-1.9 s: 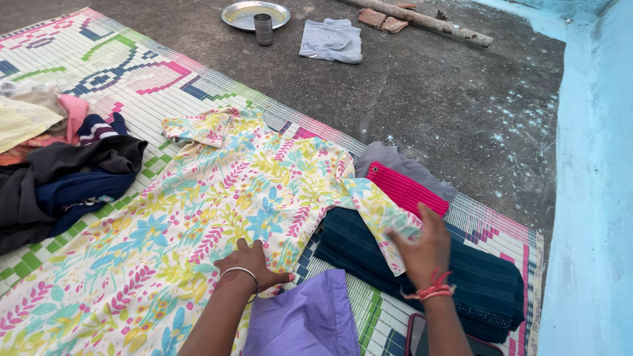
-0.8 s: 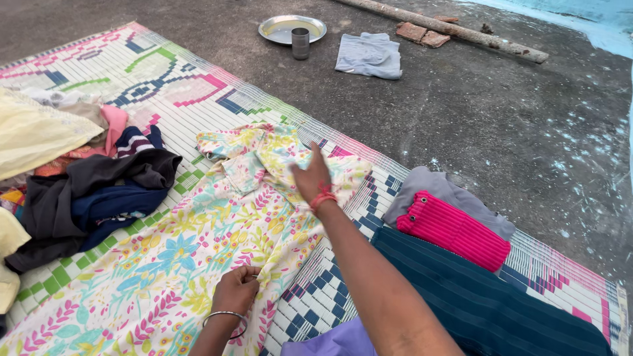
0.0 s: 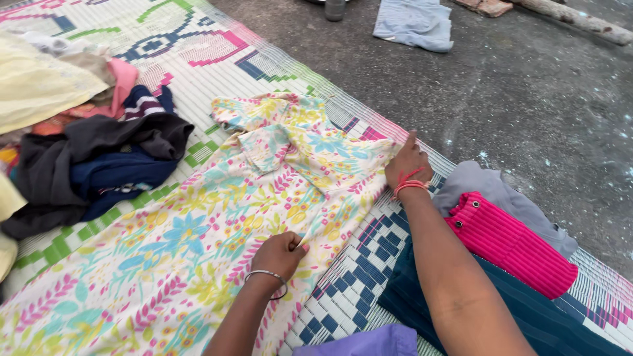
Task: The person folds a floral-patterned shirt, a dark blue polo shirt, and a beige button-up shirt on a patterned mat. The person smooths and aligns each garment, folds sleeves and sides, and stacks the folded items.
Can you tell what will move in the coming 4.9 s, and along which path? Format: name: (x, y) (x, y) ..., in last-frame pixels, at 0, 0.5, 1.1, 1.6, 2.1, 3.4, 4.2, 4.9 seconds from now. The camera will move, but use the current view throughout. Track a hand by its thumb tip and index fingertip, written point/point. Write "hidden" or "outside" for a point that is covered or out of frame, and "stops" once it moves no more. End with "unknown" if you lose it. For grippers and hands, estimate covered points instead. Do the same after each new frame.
floral-patterned shirt: (203, 247) (165, 292) outside outside (112, 343) (102, 339) (93, 354) (156, 265)
left hand: (305, 250)/(297, 252) (257, 340)/(247, 314) outside outside outside outside outside/(216, 324) (273, 300)/(274, 265)
right hand: (394, 160)/(418, 131) (260, 302)/(245, 264) outside outside outside (279, 272)/(261, 263) (309, 235)/(316, 213) (322, 166)/(332, 164)

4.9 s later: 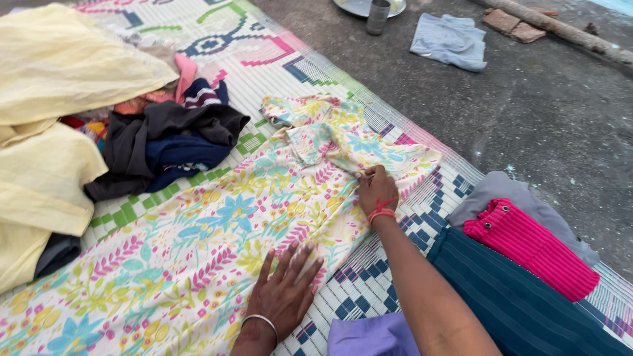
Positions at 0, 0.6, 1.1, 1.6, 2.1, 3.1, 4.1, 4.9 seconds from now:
floral-patterned shirt: (208, 247) (261, 215) (290, 215) (304, 208) (279, 201) (274, 217) (292, 202) (266, 219)
left hand: (311, 290)/(315, 258) (343, 184)/(341, 182) (308, 151)/(290, 124) (330, 109)/(332, 107) (316, 224)/(340, 203) (281, 133)/(264, 122) (291, 96)/(285, 85) (333, 165)/(340, 161)
right hand: (359, 173)/(368, 172) (416, 167)/(423, 147) (418, 162)/(428, 146) (413, 161)/(429, 146) (420, 159)/(431, 146) (355, 134)/(363, 116) (343, 137)/(353, 121) (358, 132)/(363, 144)

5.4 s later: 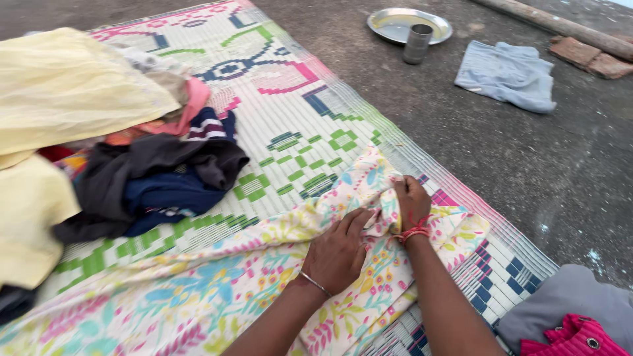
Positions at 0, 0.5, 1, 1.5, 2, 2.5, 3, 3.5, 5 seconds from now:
floral-patterned shirt: (237, 302) (216, 336) (165, 349) outside outside outside outside outside (272, 336)
left hand: (361, 248)/(366, 214) (82, 310)/(91, 271) outside outside outside outside outside outside (269, 345)/(252, 296)
right hand: (398, 181)/(398, 184) (279, 230)/(285, 203) (198, 259)/(197, 250) (215, 290)/(211, 283) (250, 353)/(248, 343) outside outside outside (442, 210)/(435, 203)

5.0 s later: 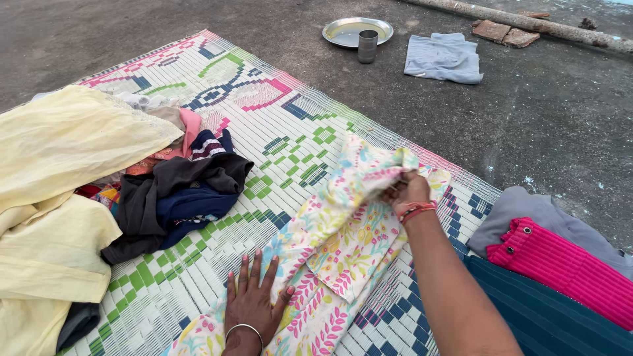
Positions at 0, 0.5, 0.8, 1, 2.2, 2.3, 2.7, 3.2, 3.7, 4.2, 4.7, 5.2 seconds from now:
floral-patterned shirt: (292, 287) (296, 286) (296, 281) (287, 282) (292, 286) (294, 285) (268, 298) (262, 307) (265, 299) (270, 302) (258, 324) outside
left hand: (292, 288)/(273, 254) (292, 294)/(271, 258) (292, 292)/(273, 257) (279, 261)/(263, 251) (271, 249)/(257, 238) (278, 252)/(258, 230) (324, 279)/(308, 260) (308, 257)/(309, 257) (276, 242)/(268, 243) (338, 260)/(321, 229) outside/(224, 331) outside
right hand: (403, 174)/(398, 170) (389, 208)/(388, 204) (465, 191)/(474, 180) (436, 178)/(440, 167) (410, 192)/(438, 163) (419, 208)/(453, 182) (426, 200)/(422, 191) (325, 248)/(328, 232) (353, 188)/(367, 171) (348, 190)/(366, 167) (252, 349)/(259, 299) outside

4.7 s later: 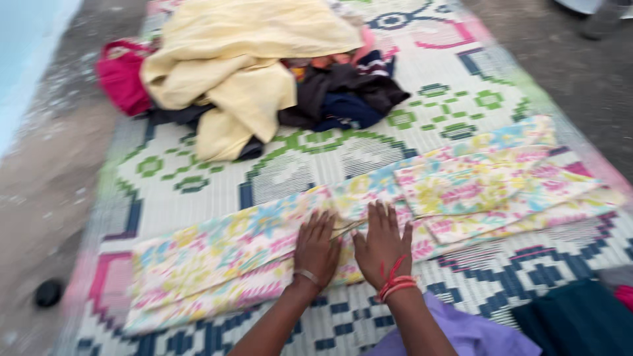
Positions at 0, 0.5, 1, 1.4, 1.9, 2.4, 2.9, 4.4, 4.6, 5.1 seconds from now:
floral-patterned shirt: (361, 222) (329, 240) (315, 251) (288, 257) (282, 252) (279, 249) (268, 247) (226, 285) (241, 270) (271, 253)
left hand: (340, 240)/(332, 216) (134, 290)/(118, 288) (148, 300)/(136, 297) (88, 298)/(59, 284) (236, 246)/(220, 227) (111, 275)/(99, 283) (51, 281)/(36, 284) outside (92, 299)/(71, 298) (115, 302)/(106, 296)
right hand: (354, 234)/(372, 204) (287, 313)/(288, 269) (271, 334)/(268, 294) (248, 323)/(259, 276) (239, 258)/(232, 225) (232, 246)/(235, 219) (228, 245)/(234, 219) (124, 330)/(138, 284) (139, 314)/(151, 271) (140, 314)/(153, 274)

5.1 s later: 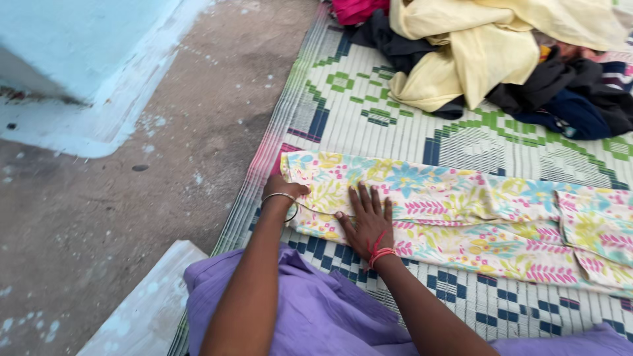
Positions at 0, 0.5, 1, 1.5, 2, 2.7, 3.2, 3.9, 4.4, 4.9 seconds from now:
floral-patterned shirt: (475, 218) (526, 235) (537, 237) (468, 223) (518, 225) (490, 222) (495, 226) (481, 222) (434, 214) (444, 207)
left hand: (308, 193)/(293, 185) (386, 216)/(370, 183) (352, 215)/(336, 199) (286, 194)/(283, 185) (415, 229)/(414, 201) (332, 194)/(326, 183) (415, 206)/(427, 186) (367, 208)/(354, 191) (367, 181)/(360, 159) (377, 201)/(363, 189)
right hand: (339, 214)/(354, 186) (394, 214)/(403, 200) (399, 228)/(399, 201) (362, 244)/(372, 213) (431, 205)/(409, 202) (391, 234)/(410, 208) (437, 210)/(415, 206) (414, 242)/(433, 215) (418, 224)/(425, 206) (433, 231)/(449, 215)

